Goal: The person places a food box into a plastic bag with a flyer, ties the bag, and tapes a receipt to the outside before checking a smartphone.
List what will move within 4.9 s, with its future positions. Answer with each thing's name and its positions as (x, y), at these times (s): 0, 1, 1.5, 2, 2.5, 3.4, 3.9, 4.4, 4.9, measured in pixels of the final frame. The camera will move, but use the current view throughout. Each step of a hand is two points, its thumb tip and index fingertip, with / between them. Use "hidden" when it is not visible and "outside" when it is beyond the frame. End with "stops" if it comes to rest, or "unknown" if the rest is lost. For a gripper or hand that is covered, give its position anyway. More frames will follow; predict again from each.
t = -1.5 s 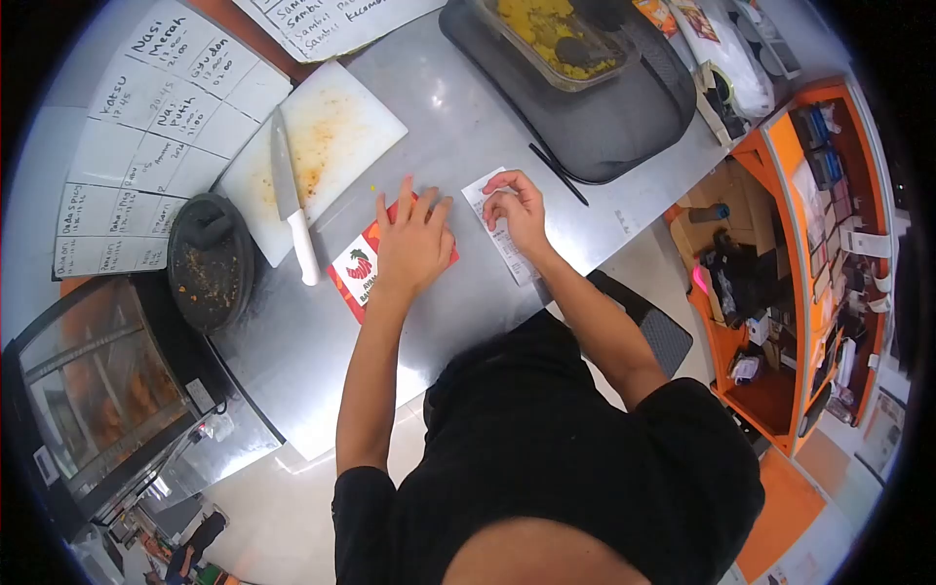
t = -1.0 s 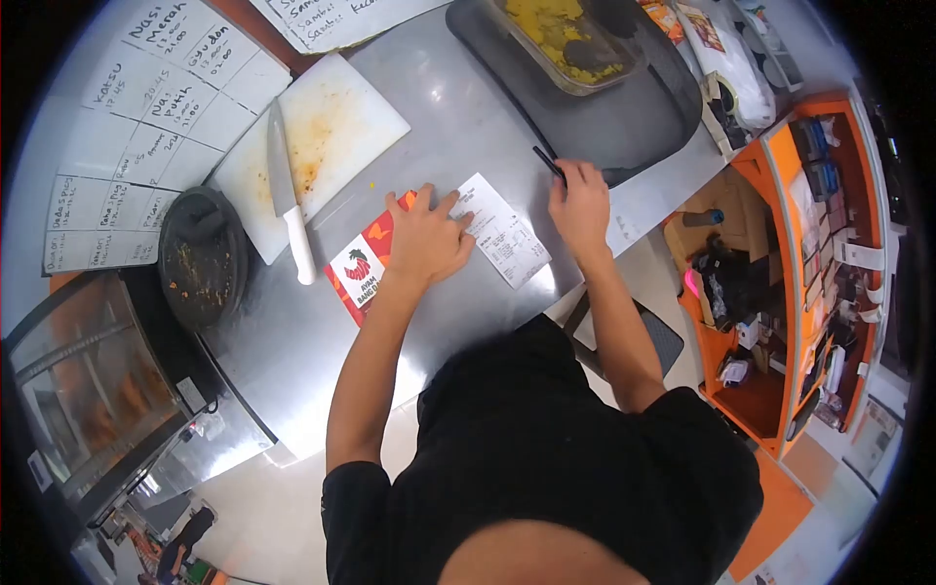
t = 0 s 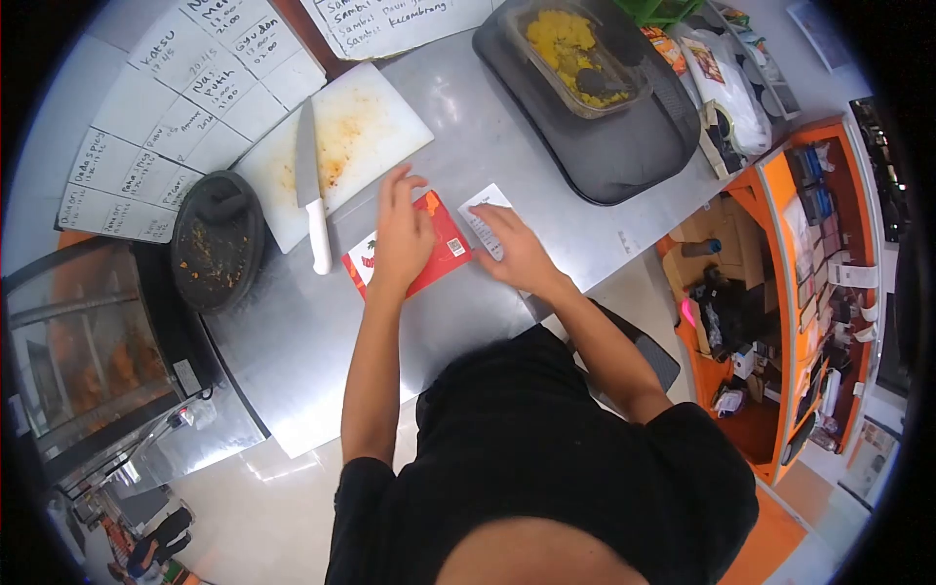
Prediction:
red food box: (408, 249) (392, 265) (393, 265) (394, 270) (393, 264) (409, 258) stops
piece of clear tape: hidden hidden hidden hidden hidden hidden (737, 156) (748, 165) (669, 210)
left hand: (430, 212)/(432, 183) (396, 277)/(367, 244) (399, 303)/(371, 254) (396, 313)/(388, 268) (403, 318)/(410, 293) (402, 323)/(407, 282) (403, 317)/(405, 282) (403, 317)/(406, 281) (411, 310)/(415, 284)
right hand: (480, 249)/(474, 208) (414, 254)/(406, 203) (442, 277)/(396, 235) (439, 275)/(399, 258) (445, 289)/(402, 264) (660, 270)/(650, 268) (734, 149)/(732, 152) (753, 168)/(751, 169) (743, 172)/(738, 169)

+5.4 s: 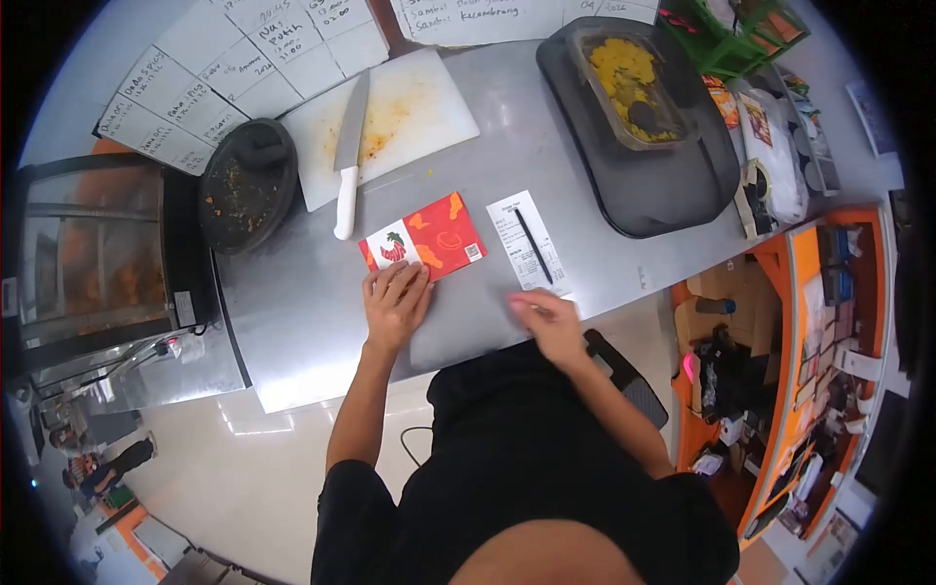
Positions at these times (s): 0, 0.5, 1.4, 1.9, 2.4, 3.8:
piece of clear tape: (513, 303) (442, 281) hidden hidden hidden hidden
clear plastic bag: hidden hidden hidden hidden (779, 188) (833, 272)
left hand: (427, 283)/(426, 266) (425, 285)/(424, 266) (436, 285)/(434, 266) (440, 290)/(434, 225) (737, 192)/(731, 158) (814, 246)/(813, 214)
right hand: (515, 304)/(510, 297) (438, 284)/(462, 271) (535, 266)/(546, 273) (782, 235)/(785, 230) (774, 170)/(776, 166) (838, 229)/(828, 218)

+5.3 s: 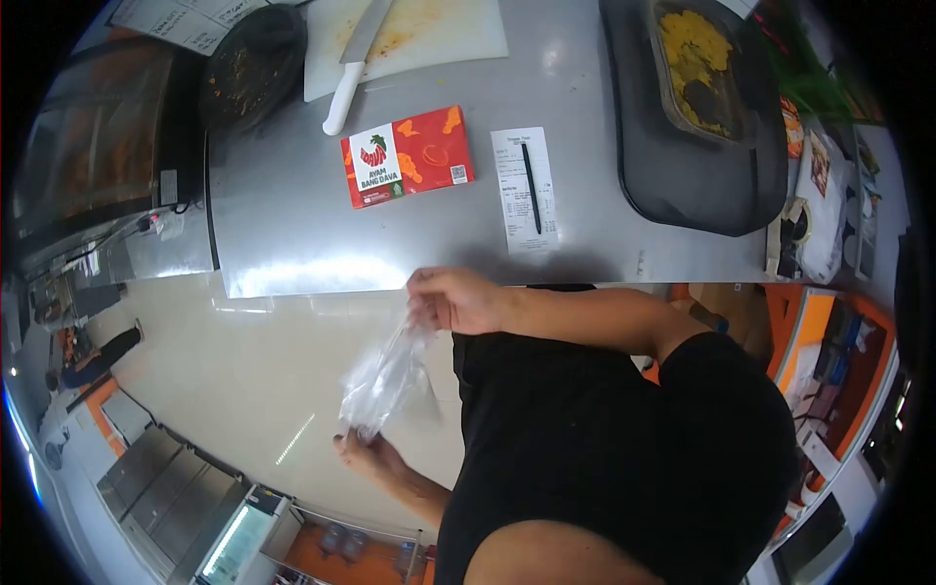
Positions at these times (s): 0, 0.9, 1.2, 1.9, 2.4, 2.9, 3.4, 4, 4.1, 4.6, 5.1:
red food box: (408, 156) (408, 156) (408, 156) (408, 156) (408, 156) (408, 156) (377, 141) (359, 258) (363, 263) (360, 258) (253, 289)
clear plastic bag: (386, 376) (347, 321) (347, 322) (355, 300) (355, 267) (368, 259) (380, 253) (364, 245) (363, 251) (344, 267) (245, 320)
left hand: (345, 421)/(348, 419) (295, 338)/(293, 317) (263, 308)/(264, 299) (269, 316)/(287, 284) (289, 278)/(277, 237) (332, 273)/(309, 238) (331, 274)/(313, 236) (319, 259)/(301, 223) (313, 259)/(297, 216) (268, 291)/(273, 258) (298, 337)/(282, 302)
right hand: (411, 279)/(413, 288) (407, 273)/(408, 265) (418, 305)/(413, 295) (431, 275)/(427, 269) (426, 268)/(423, 240) (445, 270)/(431, 225) (407, 188)/(364, 108) (393, 287)/(351, 238) (389, 292)/(351, 240) (447, 262)/(456, 235) (259, 356)/(228, 311)

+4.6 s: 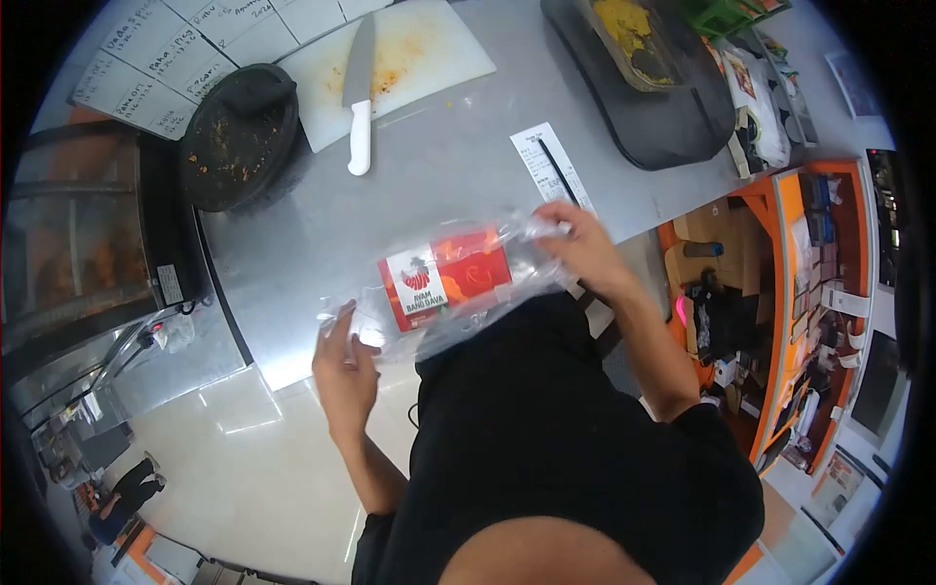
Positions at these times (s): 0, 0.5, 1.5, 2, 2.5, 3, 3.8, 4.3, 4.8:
red food box: (445, 276) (412, 294) (496, 245) (652, 259) (779, 254) (781, 189) (788, 196) (770, 189) (662, 196)
clear plastic bag: (442, 284) (446, 305) (486, 255) (653, 254) (786, 257) (784, 185) (792, 186) (775, 185) (668, 206)
left hand: (356, 341)/(353, 302) (507, 314)/(487, 276) (530, 284)/(492, 250) (670, 221)/(629, 197) (829, 281)/(824, 251) (808, 131)/(804, 132) (813, 157)/(802, 172) (784, 155)/(776, 178) (655, 190)/(662, 213)
right hand: (537, 246)/(532, 222) (494, 337)/(459, 282) (420, 354)/(403, 326) (659, 212)/(636, 256) (768, 203)/(761, 220) (805, 179)/(776, 168) (809, 278)/(811, 280) (805, 283)/(803, 284) (815, 284)/(817, 287)

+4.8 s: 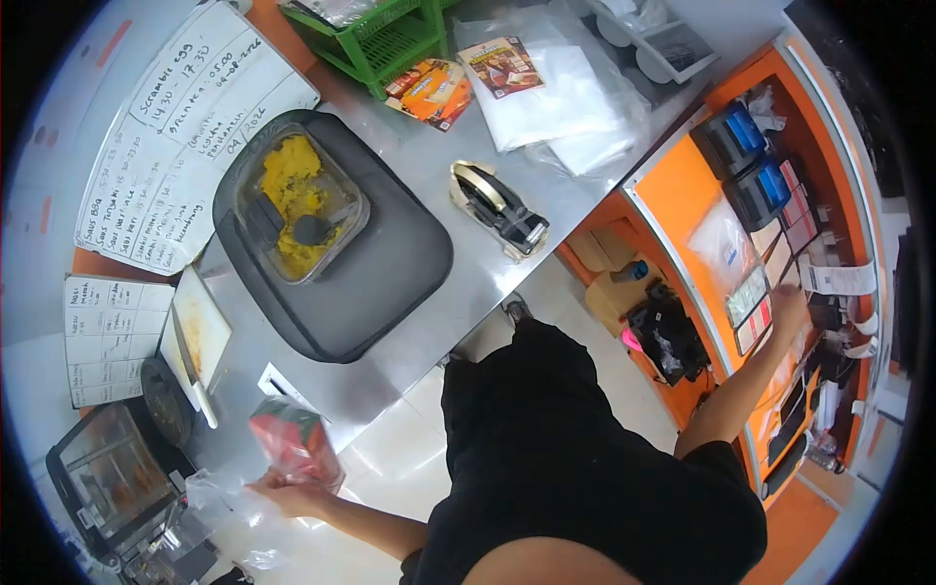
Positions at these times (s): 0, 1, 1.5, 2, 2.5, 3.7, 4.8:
red food box: (297, 443) (249, 446) stops
clear plastic bag: (285, 464) (248, 450) stops
beige takeaway flyer: (500, 67) (499, 70) (400, 134) (340, 198) (314, 223) (355, 251) (351, 291)
orange takeaway flyer: (431, 91) (431, 91) (431, 91) (424, 83) (382, 186) (374, 268) (384, 311)
left hand: (249, 475)/(277, 475) (180, 457)/(171, 452) (396, 143)/(392, 135) (329, 208)/(312, 198) (299, 256)/(305, 238) (349, 263)/(343, 258) (351, 306)/(341, 293)
right hand: (773, 286)/(778, 287) (495, 93)/(502, 82) (437, 161)/(440, 156) (419, 104)/(418, 96) (427, 141)/(417, 130) (423, 108)/(429, 81) (434, 142)/(435, 125)

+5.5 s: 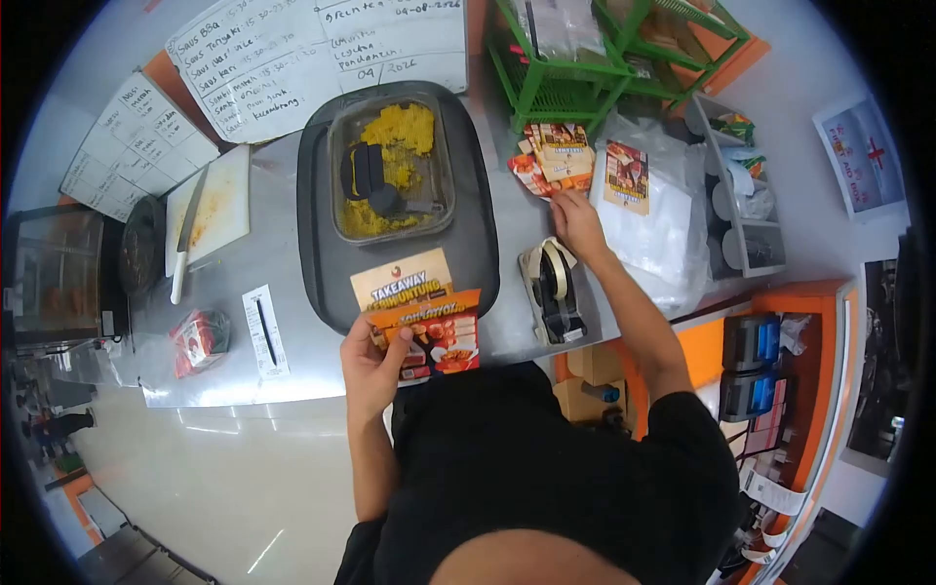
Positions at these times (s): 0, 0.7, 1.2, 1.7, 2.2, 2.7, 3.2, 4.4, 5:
clear plastic bag: (196, 344) (196, 344) (196, 344) (196, 344) (196, 344) (196, 344) (196, 344) (167, 354) (163, 348)
beige takeaway flyer: (405, 300) (422, 309) (427, 302) (407, 296) (416, 308) (319, 346) (202, 399) (95, 382) (112, 384)
orange takeaway flyer: (427, 335) (449, 346) (457, 336) (438, 319) (434, 334) (327, 372) (231, 368) (103, 383) (101, 391)
orange takeaway flyer: (535, 173) (579, 210) (568, 158) (564, 157) (556, 156) (528, 172) (528, 172) (528, 172) hidden
left hand: (406, 325)/(400, 307) (421, 341)/(415, 333) (426, 333)/(419, 323) (408, 325)/(400, 318) (412, 336)/(404, 316) (326, 362)/(297, 317) (193, 395)/(177, 367) (103, 373)/(105, 378) (110, 386)/(104, 359)
right hand: (556, 203)/(557, 196) (625, 216)/(624, 216) (572, 187)/(583, 176) (560, 197)/(567, 186) (550, 195)/(557, 186) (369, 351)/(362, 328) (249, 350)/(246, 338) (87, 403)/(79, 391) (112, 380)/(109, 369)

